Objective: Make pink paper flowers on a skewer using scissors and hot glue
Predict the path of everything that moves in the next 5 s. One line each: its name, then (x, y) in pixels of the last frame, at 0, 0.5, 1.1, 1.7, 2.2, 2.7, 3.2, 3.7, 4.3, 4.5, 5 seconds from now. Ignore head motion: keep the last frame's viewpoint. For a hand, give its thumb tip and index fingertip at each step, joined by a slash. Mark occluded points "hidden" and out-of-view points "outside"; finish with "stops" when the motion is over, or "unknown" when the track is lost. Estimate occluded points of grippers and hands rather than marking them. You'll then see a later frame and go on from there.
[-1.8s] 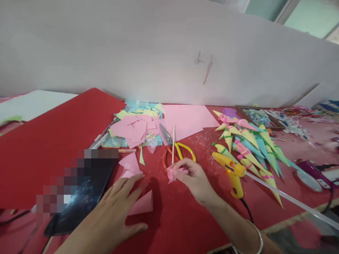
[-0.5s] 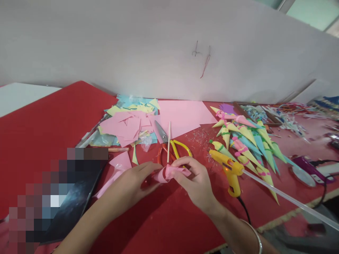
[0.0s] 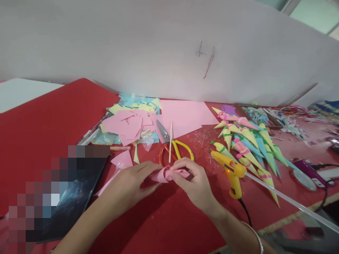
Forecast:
pink paper cone: (160, 176) (161, 178) (160, 170) (162, 170) (163, 173) (161, 179) (168, 182) (166, 198) (167, 191) (168, 186) (170, 178)
folded pink paper petals: (176, 174) (177, 174) (173, 167) (175, 169) (175, 170) (167, 169) (170, 176) (167, 195) (167, 190) (171, 179) (174, 166)
left hand: (158, 181)/(159, 176) (154, 182)/(157, 181) (156, 176)/(159, 168) (159, 175)/(160, 175) (150, 179)/(160, 177) (171, 189)/(171, 190) (173, 192)/(179, 184) (168, 192)/(165, 197) (172, 202)/(169, 205) (172, 207)/(166, 210) (172, 202)/(166, 208)
right hand: (172, 175)/(171, 173) (170, 175)/(168, 175) (180, 166)/(170, 160) (179, 168)/(176, 166) (176, 169)/(173, 167) (170, 185)/(168, 156) (163, 194)/(162, 179) (161, 211)/(154, 184) (156, 210)/(157, 192) (157, 203)/(158, 191) (162, 188)/(157, 183)

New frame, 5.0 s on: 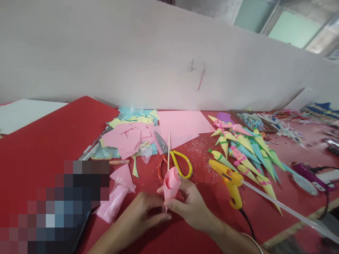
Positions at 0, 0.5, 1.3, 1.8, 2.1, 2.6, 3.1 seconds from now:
pink paper cone: (169, 190) (169, 189) (155, 193) (158, 200) (156, 201) (150, 186) (159, 190)
folded pink paper petals: (173, 178) (173, 178) (153, 186) (158, 198) (156, 198) (146, 177) (161, 188)
left hand: (173, 216)/(167, 224) (171, 204)/(165, 219) (165, 196)/(163, 193) (164, 199)/(165, 193) (163, 200)/(165, 192) (159, 195)/(157, 196) (161, 196)/(162, 188)
right hand: (162, 202)/(157, 197) (160, 202)/(155, 195) (155, 211)/(155, 205) (159, 204)/(153, 201) (159, 200)/(157, 204) (158, 204)/(152, 212) (164, 211)/(165, 175)

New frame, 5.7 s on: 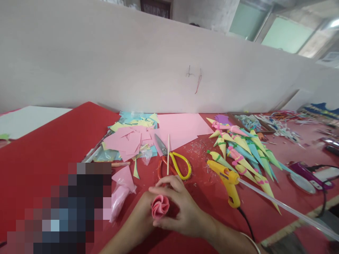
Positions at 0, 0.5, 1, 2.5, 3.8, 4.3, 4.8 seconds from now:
pink paper cone: (160, 208) (161, 221) (164, 219) (171, 179) (151, 195) stops
folded pink paper petals: (160, 205) (162, 218) (165, 216) (166, 170) (153, 180) stops
plastic packet of pink clay: (117, 201) (117, 201) (117, 201) (111, 204) (115, 191) (115, 191) hidden
right hand: (152, 231)/(149, 190) (149, 251)/(144, 211) (153, 250)/(151, 223) (171, 188)/(171, 168) (174, 194)/(170, 177) (186, 185)/(177, 173) (186, 171)/(179, 169)

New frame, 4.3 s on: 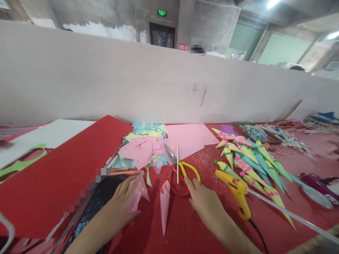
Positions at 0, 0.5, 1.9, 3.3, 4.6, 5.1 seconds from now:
plastic packet of pink clay: (137, 194) hidden (144, 200) (164, 224) (139, 185) (139, 185)
right hand: (196, 193)/(187, 181) (196, 179)/(189, 177) (163, 217)/(161, 209) (165, 220)/(161, 223) (164, 215)/(160, 215) (148, 240)/(156, 194)

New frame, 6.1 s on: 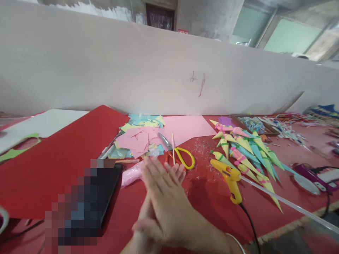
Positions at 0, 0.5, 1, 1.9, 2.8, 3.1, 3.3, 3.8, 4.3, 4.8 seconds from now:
small pink clay ball: hidden (150, 208) (174, 191) (182, 175) (167, 182) (166, 181) (167, 182) (167, 183) (174, 177) (179, 167)
left hand: (155, 181)/(161, 163) (151, 182)/(171, 165) (146, 172)/(155, 165) (159, 164)/(155, 179) (171, 188)/(168, 188) (168, 182)/(167, 188) (167, 184)/(167, 192) (169, 187)/(167, 187) (162, 176)/(161, 183) (165, 185)/(161, 168)
right hand: (133, 221)/(142, 167) (132, 239)/(138, 178) (167, 194)/(156, 188) (179, 178)/(171, 176) (169, 188)/(159, 173) (169, 187)/(158, 172) (168, 187)/(161, 179) (172, 189)/(161, 177) (174, 180)/(168, 176) (181, 166)/(176, 164)

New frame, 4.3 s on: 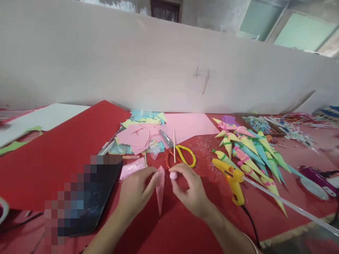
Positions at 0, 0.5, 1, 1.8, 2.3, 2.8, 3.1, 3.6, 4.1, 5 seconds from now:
pink paper cone: (160, 190) (158, 188) (162, 176) (164, 177) (162, 179) (162, 179) (162, 178) (162, 179) (161, 180) (170, 183)
folded pink paper petals: (161, 171) (163, 175) (172, 171) (173, 171) (171, 170) (170, 170) (170, 168) (170, 169) (168, 172) (176, 177)
small pink clay ball: (173, 175) (179, 165) (180, 164) (177, 166) (176, 164) (174, 164) (175, 163) (175, 164) (172, 167) (183, 175)
left hand: (161, 174)/(160, 181) (164, 183)/(161, 165) (164, 178)/(169, 168) (168, 178)/(171, 164) (169, 178)/(172, 171) (169, 178)/(171, 174) (170, 177)/(173, 168) (170, 179)/(171, 167) (169, 178)/(170, 176) (168, 183)/(172, 161)
right hand: (174, 179)/(168, 174) (181, 164)/(176, 162) (181, 165)/(178, 159) (178, 170)/(175, 163) (180, 172)/(175, 157) (176, 177)/(173, 157) (175, 181)/(180, 152) (177, 178)/(177, 154) (175, 184)/(173, 157) (171, 186)/(176, 160)

